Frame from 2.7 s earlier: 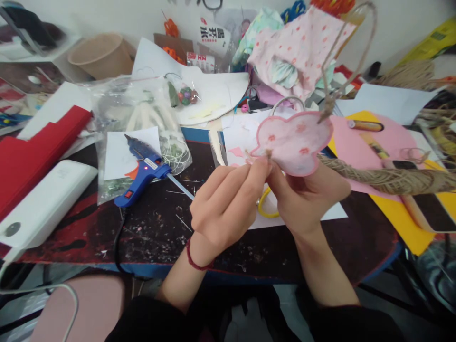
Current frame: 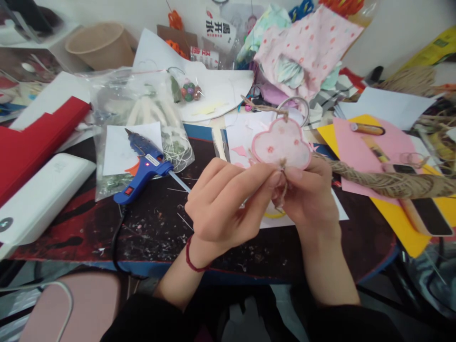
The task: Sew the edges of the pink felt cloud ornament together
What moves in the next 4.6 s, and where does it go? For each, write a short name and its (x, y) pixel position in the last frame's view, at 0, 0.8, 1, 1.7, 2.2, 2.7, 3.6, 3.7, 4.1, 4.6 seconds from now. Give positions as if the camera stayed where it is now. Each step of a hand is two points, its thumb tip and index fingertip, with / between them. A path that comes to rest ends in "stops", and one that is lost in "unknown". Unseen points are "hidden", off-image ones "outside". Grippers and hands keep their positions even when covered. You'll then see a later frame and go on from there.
pink polka-dot cloud ornament with twine loop: (281, 145) (278, 149) (278, 150) (300, 142) (307, 144) (293, 143) (267, 111) (264, 113) (260, 120) (264, 123)
left hand: (275, 174)/(284, 175) (273, 172)/(284, 176) (276, 178)/(286, 178) (267, 179)/(280, 175) (270, 175)/(278, 170) (262, 164)/(278, 165) (253, 127)/(246, 136) (252, 131)/(245, 139) (246, 139)/(241, 149) (249, 141)/(246, 153)
right hand: (280, 169)/(280, 187) (287, 170)/(287, 189) (290, 173)/(289, 196) (278, 170)/(280, 176) (276, 169)/(274, 175) (271, 167)/(270, 179) (255, 130)/(255, 142) (254, 135)/(255, 145) (249, 141)/(252, 151) (254, 142)/(261, 155)

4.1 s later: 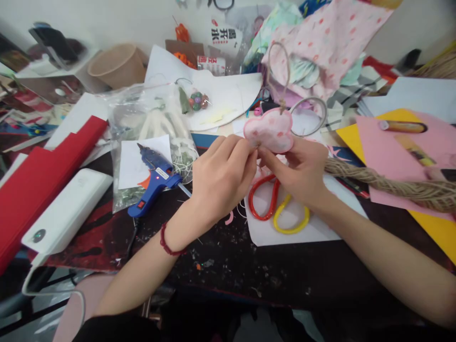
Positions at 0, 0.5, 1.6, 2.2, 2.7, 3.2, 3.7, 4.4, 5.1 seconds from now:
pink polka-dot cloud ornament with twine loop: (269, 130) (274, 134) (283, 137) (285, 135) (284, 135) (284, 137) (288, 140) (271, 136) (274, 137)
left hand: (254, 152)/(250, 163) (259, 154)/(255, 168) (258, 157)/(262, 170) (263, 160)/(264, 171) (264, 160)/(267, 172) (263, 160)/(266, 172) (263, 159)/(267, 173) (254, 150)/(257, 152) (259, 158)/(264, 167)
right hand: (259, 153)/(262, 162) (264, 153)/(272, 168) (266, 155)/(282, 174) (268, 154)/(285, 171) (269, 155)/(287, 173) (269, 157)/(288, 176) (273, 159)/(291, 181) (263, 156)/(265, 163) (264, 160)/(273, 169)

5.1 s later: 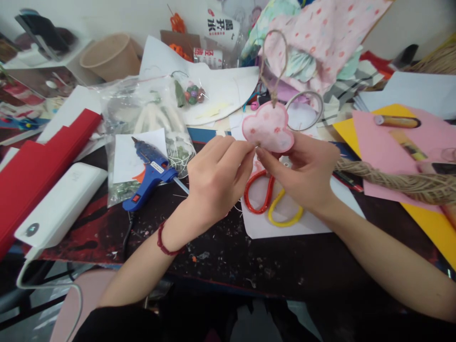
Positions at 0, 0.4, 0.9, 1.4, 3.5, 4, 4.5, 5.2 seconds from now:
pink polka-dot cloud ornament with twine loop: (268, 128) (271, 129) (271, 127) (272, 131) (247, 157) (268, 158) (274, 164) (273, 129)
left hand: (253, 150)/(258, 159) (255, 150)/(259, 159) (255, 151)/(260, 162) (255, 152)/(262, 162) (262, 152)/(252, 154) (269, 160)/(266, 160) (269, 165)/(276, 160) (249, 134)/(244, 130)
right hand: (258, 152)/(267, 161) (257, 154)/(273, 167) (260, 152)/(269, 165) (259, 157)/(275, 171) (282, 158)/(300, 96) (296, 116)/(273, 160) (290, 126)/(277, 186) (290, 132)/(286, 155)

